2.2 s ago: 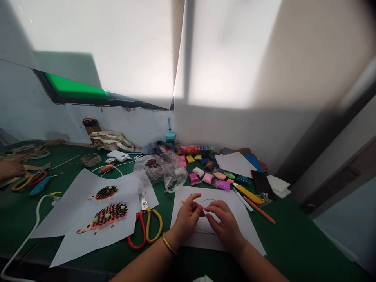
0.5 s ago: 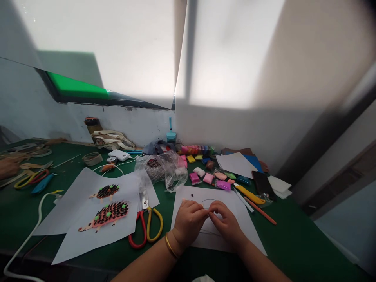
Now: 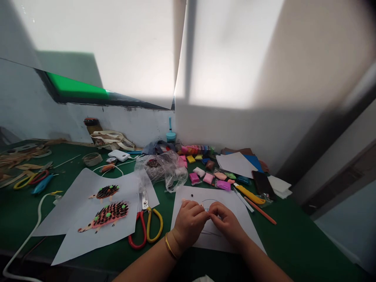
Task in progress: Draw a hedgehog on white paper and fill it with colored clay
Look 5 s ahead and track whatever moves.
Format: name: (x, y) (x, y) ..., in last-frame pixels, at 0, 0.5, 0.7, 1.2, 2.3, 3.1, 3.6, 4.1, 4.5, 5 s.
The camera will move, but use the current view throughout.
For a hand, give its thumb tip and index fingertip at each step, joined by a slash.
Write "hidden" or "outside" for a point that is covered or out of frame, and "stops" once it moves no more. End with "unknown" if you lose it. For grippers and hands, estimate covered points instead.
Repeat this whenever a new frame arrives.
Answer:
small piece of peach clay: (209, 213) (201, 206) (202, 206) (202, 207) (201, 205) (204, 210) stops
left hand: (207, 215)/(210, 218) (200, 207)/(202, 211) (201, 207)/(202, 211) (201, 207)/(202, 210) (201, 206)/(201, 208) (202, 212)/(204, 212) stops
right hand: (210, 214)/(212, 218) (207, 187)/(206, 190) (198, 177)/(197, 179) (205, 179)/(199, 176) (205, 180)/(200, 180) (206, 213)/(204, 211) (210, 213)/(210, 216) (202, 179)/(201, 180) stops

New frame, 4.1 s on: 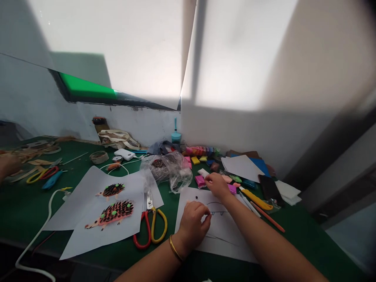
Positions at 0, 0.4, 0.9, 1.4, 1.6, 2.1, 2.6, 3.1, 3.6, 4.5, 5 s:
right hand: (207, 180)/(205, 182) (205, 183)/(203, 185) (206, 181)/(204, 182) (212, 187)/(207, 185) (219, 200)/(213, 197) (218, 219)/(210, 213) (220, 219)/(211, 213) (230, 206)/(224, 202) stops

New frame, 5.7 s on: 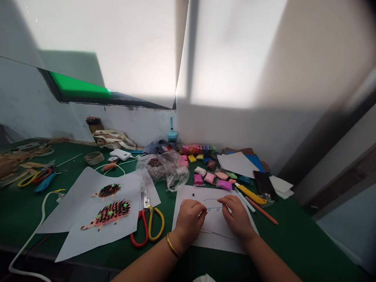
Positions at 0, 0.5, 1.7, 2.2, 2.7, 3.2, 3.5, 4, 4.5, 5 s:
small piece of peach clay: (206, 211) (206, 209) (206, 206) (209, 205) (205, 206) (201, 207) stops
left hand: (204, 212)/(206, 212) (205, 210)/(207, 210) (210, 205)/(211, 214) (199, 198)/(210, 209) (193, 196)/(214, 211) (196, 208)/(198, 200) (196, 216)/(198, 205) stops
right hand: (224, 204)/(218, 201) (220, 207)/(214, 204) (209, 208)/(207, 209) (211, 203)/(210, 208) (208, 209)/(206, 209) (204, 202)/(204, 204) (200, 205)/(199, 206) (201, 206)/(199, 207) (202, 206)/(205, 206) (202, 207)/(205, 206)

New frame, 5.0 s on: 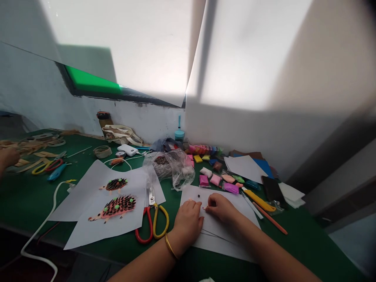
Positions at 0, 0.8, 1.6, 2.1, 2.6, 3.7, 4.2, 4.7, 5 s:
left hand: (201, 217)/(202, 204) (202, 218)/(202, 204) (202, 216)/(207, 213) stops
right hand: (207, 208)/(210, 207) (207, 210)/(209, 207) (215, 212)/(205, 207) (215, 212)/(205, 208) (215, 213)/(205, 208) stops

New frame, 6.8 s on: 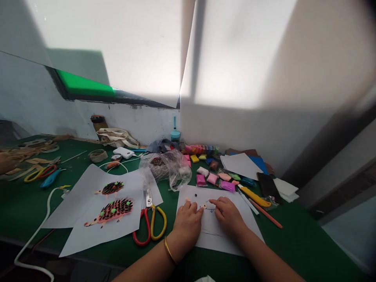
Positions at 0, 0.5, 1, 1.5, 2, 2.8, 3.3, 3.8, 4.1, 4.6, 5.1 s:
left hand: (199, 215)/(204, 207) (200, 216)/(204, 211) (197, 214)/(197, 212) (197, 215)/(198, 213) (202, 210)/(200, 204) (204, 212)/(203, 207) (204, 215)/(207, 208) (204, 214)/(207, 203) (204, 214)/(204, 199) (203, 214)/(205, 200) (200, 203)/(201, 203)
right hand: (218, 207)/(208, 201) (217, 207)/(209, 201) (204, 207)/(205, 209) (204, 207)/(205, 209) (224, 197)/(223, 200) (226, 197)/(224, 201) (225, 198)/(223, 201) (225, 199)/(223, 202) (225, 199)/(223, 202) (232, 193)/(229, 193) (229, 189)/(227, 182)

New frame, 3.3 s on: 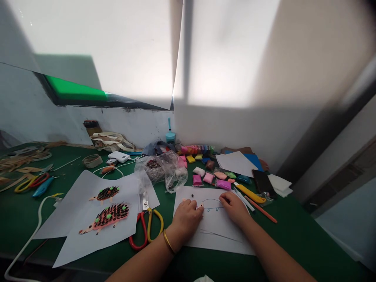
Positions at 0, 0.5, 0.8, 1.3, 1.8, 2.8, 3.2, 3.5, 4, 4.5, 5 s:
left hand: (201, 215)/(204, 209) (201, 215)/(203, 203) (201, 215)/(201, 200) (199, 214)/(201, 200) (196, 204)/(197, 204) (200, 184)/(197, 180) unknown
right hand: (221, 197)/(219, 201) (221, 198)/(219, 201) (221, 198)/(219, 201) (228, 191)/(225, 192) (225, 187)/(223, 181) (228, 194)/(225, 188) (229, 195)/(224, 191) (228, 195)/(224, 192) (229, 194)/(224, 191) (243, 182)/(246, 181) (243, 183)/(245, 184)

